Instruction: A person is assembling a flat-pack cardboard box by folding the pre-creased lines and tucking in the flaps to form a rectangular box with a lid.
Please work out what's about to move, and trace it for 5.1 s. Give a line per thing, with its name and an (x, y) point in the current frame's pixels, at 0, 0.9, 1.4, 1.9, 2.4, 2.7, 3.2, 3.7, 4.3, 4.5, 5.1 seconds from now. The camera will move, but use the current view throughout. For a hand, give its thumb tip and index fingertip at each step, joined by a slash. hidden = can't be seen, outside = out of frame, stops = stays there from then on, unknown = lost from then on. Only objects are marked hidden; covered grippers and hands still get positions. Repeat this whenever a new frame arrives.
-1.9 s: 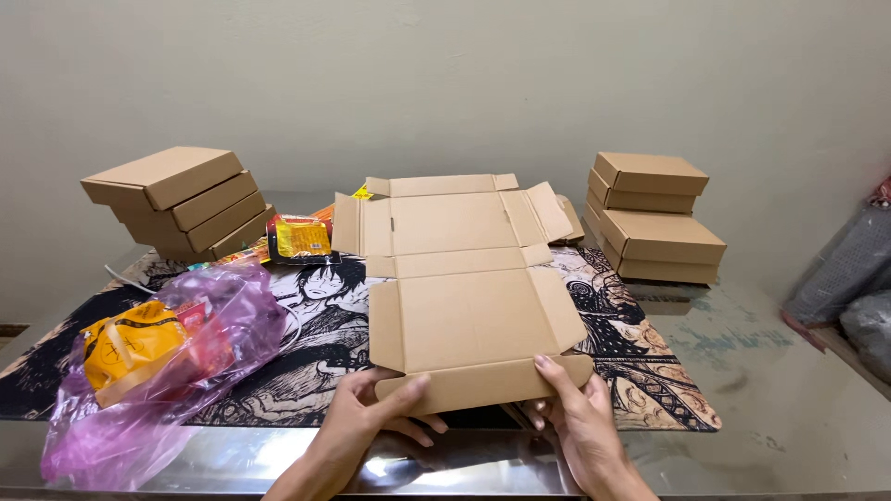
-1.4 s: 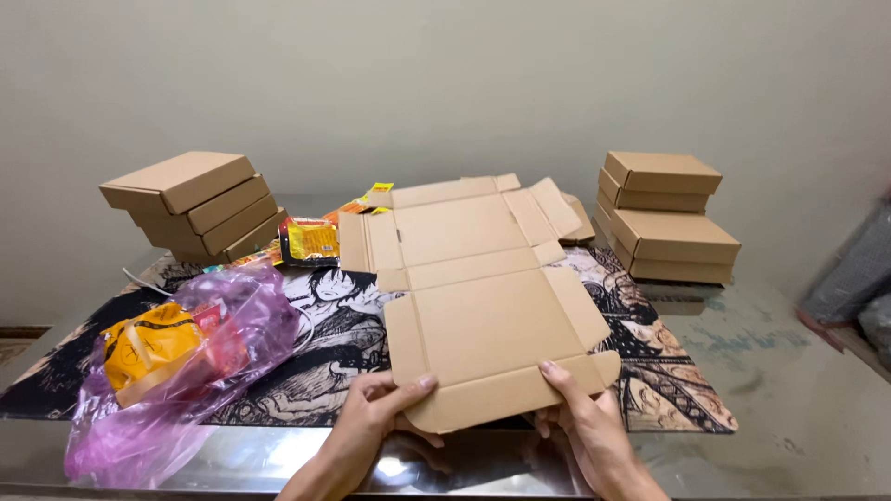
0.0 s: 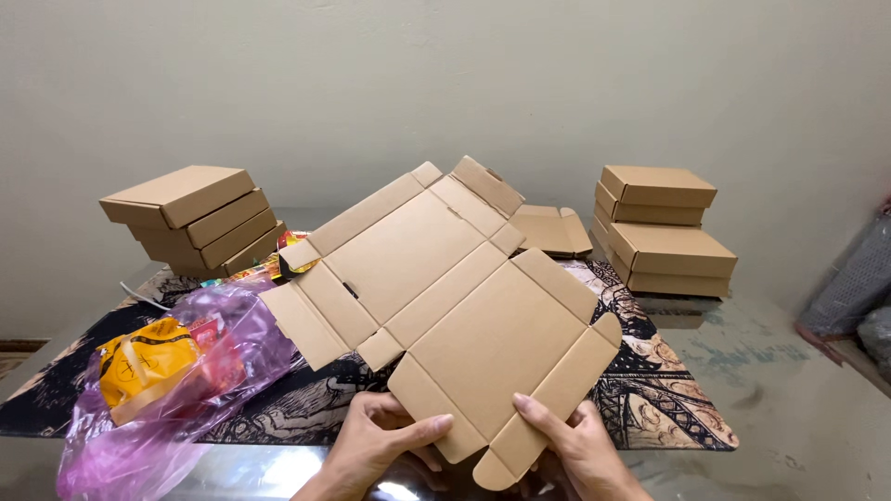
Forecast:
flat brown cardboard box blank: (440, 294) (411, 301) (395, 297) (413, 294) (434, 287) (459, 274) (454, 302) (480, 283) (498, 309) stops
left hand: (453, 422)/(450, 436) (433, 394)/(421, 405) (429, 393)/(418, 405) (402, 368)/(425, 378) (433, 404)/(443, 414) (367, 350)/(413, 352) (381, 351)/(412, 361) (337, 347)/(386, 339) (412, 381)/(427, 379) (422, 394)/(420, 384) (414, 384)/(413, 378)
right hand: (519, 396)/(525, 385) (514, 397)/(507, 396) (514, 397)/(507, 404) (523, 384)/(525, 404) (566, 364)/(558, 389) (590, 358)/(577, 379) (568, 363)/(580, 380) (599, 357)/(608, 368) (634, 348)/(631, 349) (641, 347)/(632, 349) (623, 346)/(627, 364)

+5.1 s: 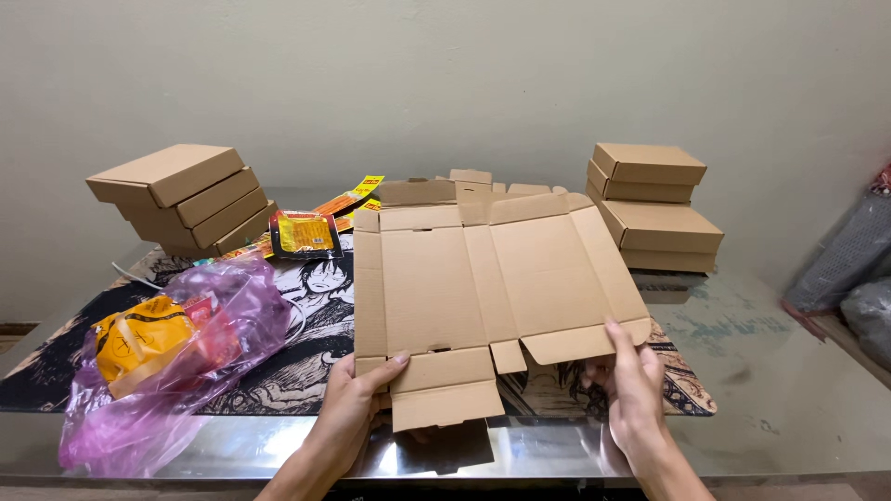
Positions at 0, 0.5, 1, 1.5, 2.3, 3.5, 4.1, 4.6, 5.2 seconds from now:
flat brown cardboard box blank: (482, 284) (489, 287) (491, 291) (491, 292) (494, 290) (468, 261) (472, 244) (436, 270) (435, 247)
left hand: (406, 358)/(405, 352) (420, 367)/(413, 355) (427, 371)/(417, 360) (429, 376)/(421, 356) (430, 389)/(416, 352) (425, 371)/(420, 362) (428, 372)/(427, 359) (440, 391)/(437, 394) (411, 357)/(413, 363)
right hand: (609, 320)/(613, 338) (596, 327)/(600, 334) (561, 341)/(566, 339) (530, 353)/(536, 367) (509, 371)/(502, 357) (509, 371)/(500, 366) (501, 373)/(498, 374) (524, 350)/(512, 347) (518, 349)/(537, 379)

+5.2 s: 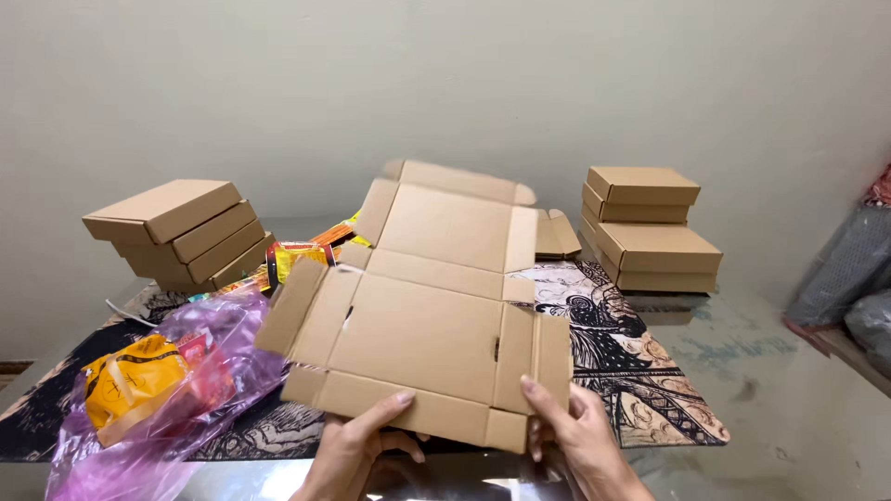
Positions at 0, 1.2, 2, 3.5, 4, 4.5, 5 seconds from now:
flat brown cardboard box blank: (434, 280) (459, 269) (470, 280) (473, 304) (476, 293) (449, 329) (434, 345)
left hand: (412, 396)/(415, 401) (405, 382)/(399, 371) (423, 400)/(428, 408) (398, 383)/(411, 381) (398, 385)/(405, 381) (326, 362)/(390, 363) (400, 389)/(394, 404)
right hand: (523, 383)/(544, 415) (525, 383)/(528, 398) (558, 367)/(574, 363) (551, 380)/(557, 394) (536, 386)/(542, 404) (535, 397)/(545, 409) (548, 379)/(557, 377)

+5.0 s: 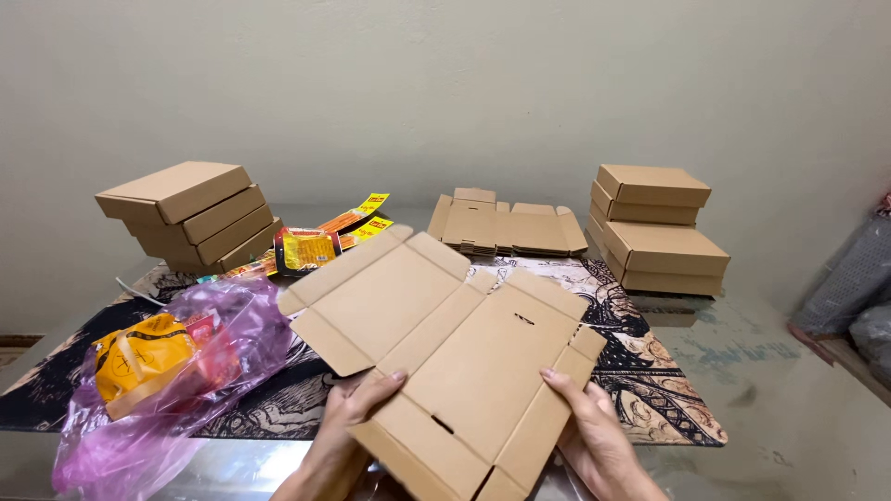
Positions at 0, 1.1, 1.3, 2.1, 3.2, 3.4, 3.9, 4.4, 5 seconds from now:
flat brown cardboard box blank: (439, 333) (433, 336) (431, 336) (432, 339) (432, 337) (432, 338) (432, 338) (427, 334) (393, 319)
left hand: (404, 374)/(398, 388) (416, 382)/(416, 377) (416, 381)/(415, 373) (415, 381)/(415, 369) (415, 381)/(413, 368) (415, 382)/(412, 367) (417, 382)/(409, 364) (408, 380)/(405, 369) (393, 367)/(384, 358)
right hand: (549, 370)/(558, 370) (531, 380)/(522, 383) (530, 378)/(522, 380) (533, 379)/(530, 385) (531, 378)/(530, 386) (531, 379)/(518, 381) (532, 380)/(532, 386) (537, 374)/(520, 370) (517, 405)/(513, 365)

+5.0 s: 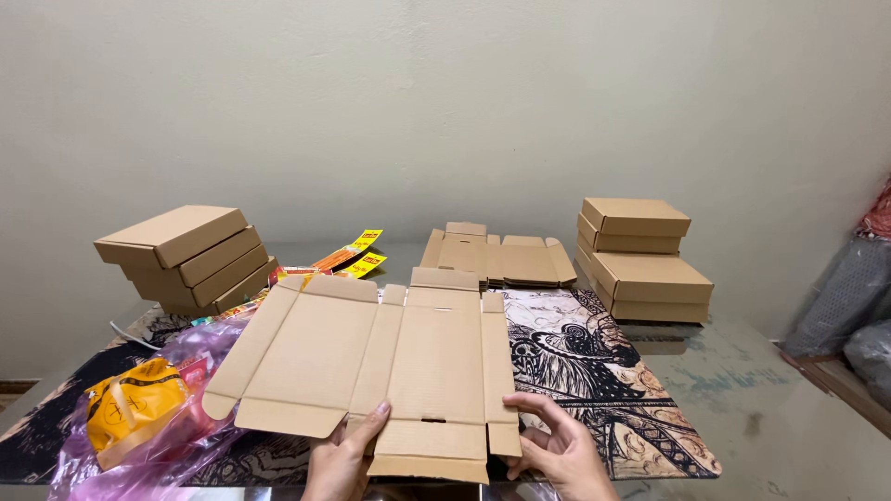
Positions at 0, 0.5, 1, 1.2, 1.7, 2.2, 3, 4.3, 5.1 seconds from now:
left hand: (388, 407)/(379, 397) (389, 407)/(382, 402) (388, 407)/(381, 401) (388, 408)/(382, 398) (388, 408)/(384, 399) (388, 408)/(384, 398) (390, 410)/(395, 407) stops
right hand: (513, 442)/(507, 401) (509, 444)/(506, 404) (511, 447)/(508, 405) (511, 446)/(508, 405) (508, 447)/(508, 406) (510, 440)/(506, 409) (508, 443)/(505, 411) (507, 448)/(506, 408) (530, 412)/(511, 405)

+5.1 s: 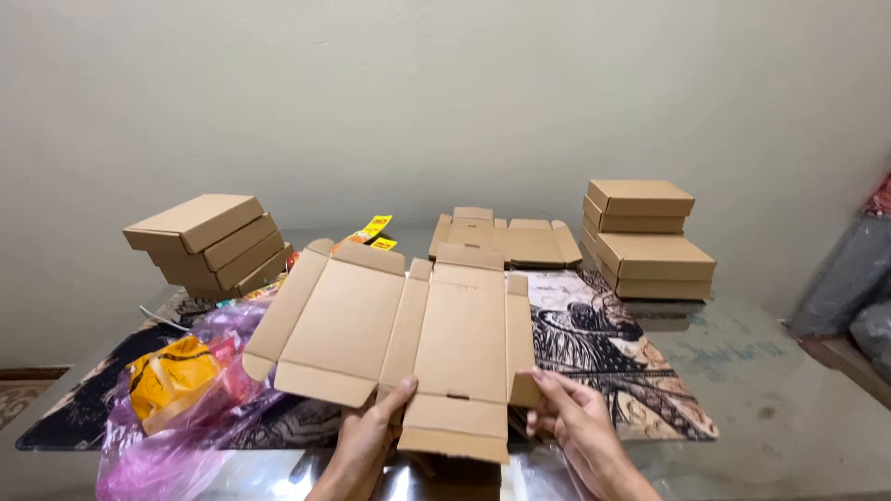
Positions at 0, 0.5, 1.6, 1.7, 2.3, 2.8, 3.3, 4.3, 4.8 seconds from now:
flat brown cardboard box blank: (414, 331) (429, 346) (461, 307) (464, 307) (449, 299) (420, 296) (433, 307) (465, 316) (463, 316)
left hand: (414, 380)/(409, 378) (414, 387)/(409, 385) (429, 398)/(451, 388) (431, 396)/(449, 390) (403, 380)/(405, 363) (381, 376)/(377, 376) (356, 359)/(347, 365) (422, 383)/(405, 386) (424, 384)/(400, 389)
right hand: (536, 378)/(519, 374) (551, 372)/(568, 344) (560, 378)/(584, 348) (557, 379)/(581, 352) (525, 403)/(543, 378) (600, 355)/(585, 391) (583, 355)/(540, 347) (545, 374)/(551, 366) (547, 370)/(546, 356)

